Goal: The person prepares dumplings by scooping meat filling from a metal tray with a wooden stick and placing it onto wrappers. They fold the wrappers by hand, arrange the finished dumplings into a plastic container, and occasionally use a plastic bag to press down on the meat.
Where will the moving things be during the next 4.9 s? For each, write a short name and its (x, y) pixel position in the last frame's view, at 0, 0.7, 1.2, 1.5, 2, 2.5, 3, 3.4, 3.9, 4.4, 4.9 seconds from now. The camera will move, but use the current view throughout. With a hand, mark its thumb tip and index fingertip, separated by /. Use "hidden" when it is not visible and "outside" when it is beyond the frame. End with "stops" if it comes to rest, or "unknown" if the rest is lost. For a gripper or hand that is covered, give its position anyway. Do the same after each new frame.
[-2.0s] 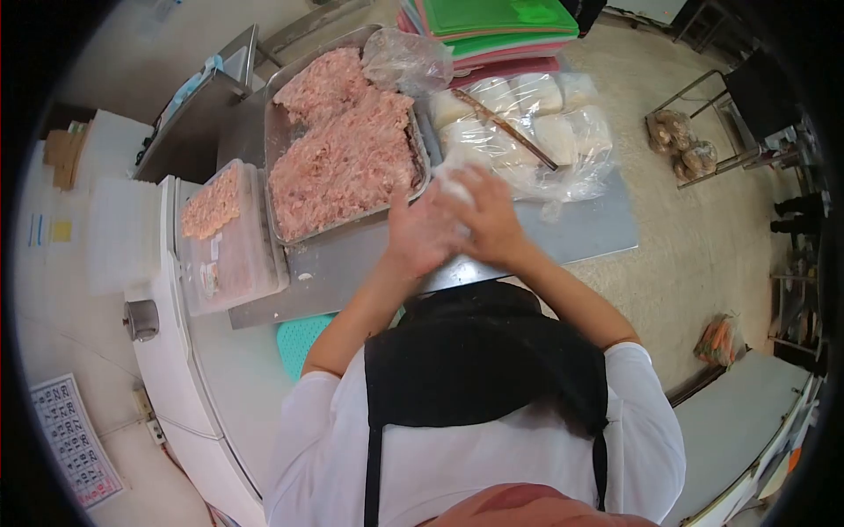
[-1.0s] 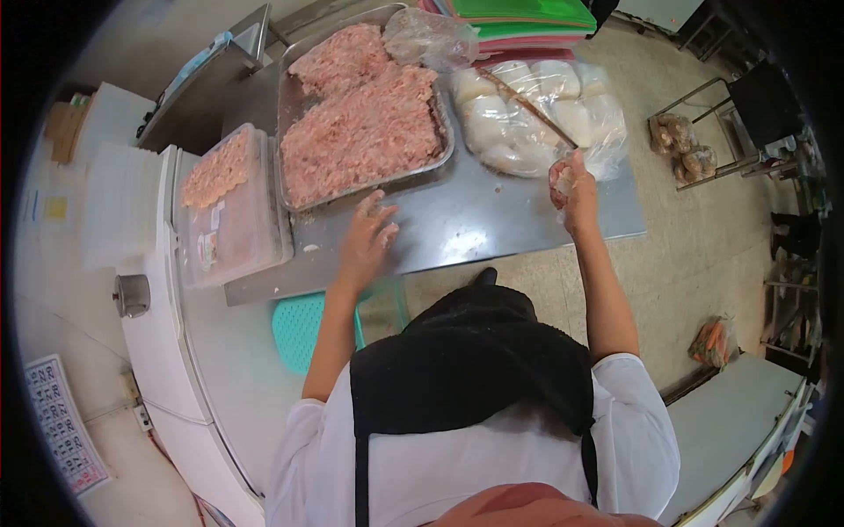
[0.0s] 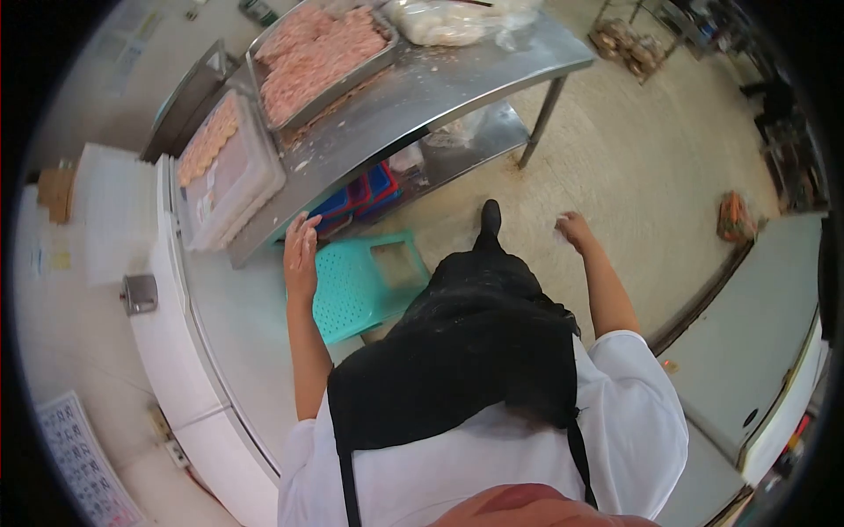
clear plastic bag: outside outside outside outside outside (306, 3) (299, 15) (328, 4) outside outside (307, 17)
mound of pink minced meat: (295, 29) (295, 29) (295, 29) (295, 29) (295, 29) (295, 29) (295, 29) (295, 29) (295, 29) (295, 29) (279, 47)
left hand: (311, 231)/(316, 220) (298, 247)/(300, 232) (307, 159)/(295, 144) (321, 106)/(306, 94) (296, 59)/(288, 46) (286, 23)/(282, 16) (310, 20)/(317, 11) (343, 47)/(352, 41) (268, 85)/(256, 75) (276, 83)/(256, 82) (264, 81)/(256, 83)
right hand: (557, 219)/(557, 220) (479, 150)/(483, 140) (443, 38)/(436, 36) outside outside outside/(295, 5) (288, 20)/(287, 23) outside/(286, 2) outside outside (279, 21)/(277, 24)

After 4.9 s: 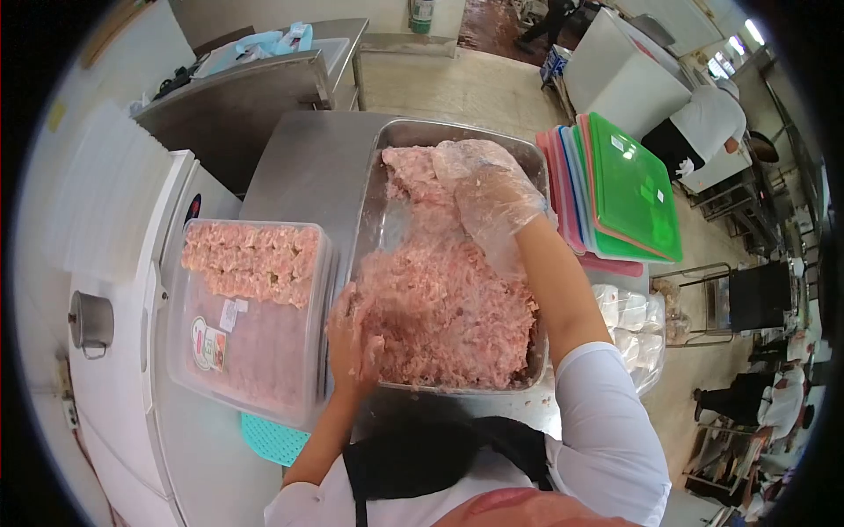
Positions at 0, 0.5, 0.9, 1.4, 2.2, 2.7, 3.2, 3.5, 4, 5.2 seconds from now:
clear plastic bag: (491, 198) (492, 201) (498, 209) (498, 211) (502, 210) (509, 202) (524, 239) (479, 286) (484, 315) (510, 267)
left hand: (384, 334)/(369, 296) (386, 343)/(373, 308) (380, 341)/(369, 312) (385, 337)/(369, 307) (377, 331)/(365, 308) (379, 329)/(364, 309) (378, 329)/(362, 306) (391, 339)/(370, 309) (489, 361)/(483, 328) (403, 346)/(393, 316)
right hand: (461, 167)/(453, 161) (462, 185)/(457, 178) (467, 202)/(462, 192) (461, 207)/(456, 195) (465, 199)/(451, 176) (468, 185)/(454, 157) (489, 236)/(468, 211) (448, 266)/(431, 241) (475, 299)/(459, 278) (468, 189)/(460, 171)

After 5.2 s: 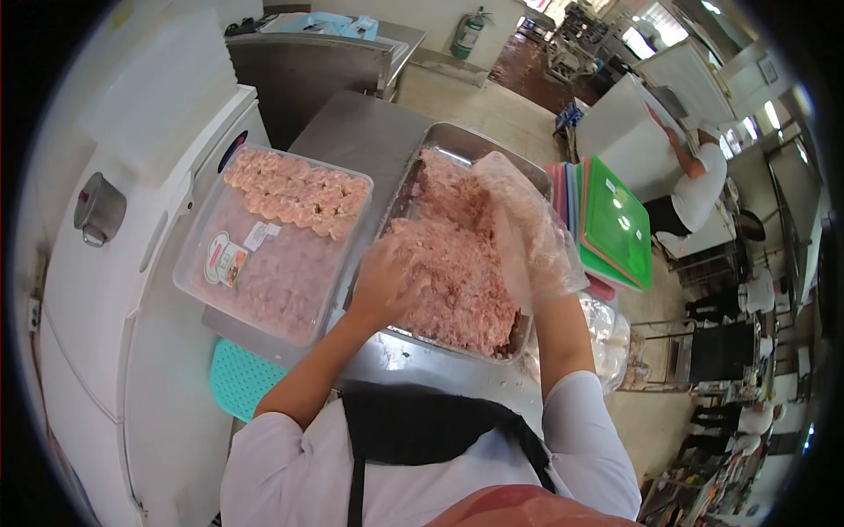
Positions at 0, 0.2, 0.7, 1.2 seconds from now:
clear plastic bag: (527, 227) (497, 203) (480, 190) (492, 222)
mound of pink minced meat: (451, 187) (441, 184) (443, 193) (450, 205)
left hand: (425, 284)/(425, 255) (414, 293)/(412, 259) stops
right hand: (508, 172)/(504, 160) (478, 156)/(474, 147) (447, 174)/(445, 166) (453, 195)/(450, 188)

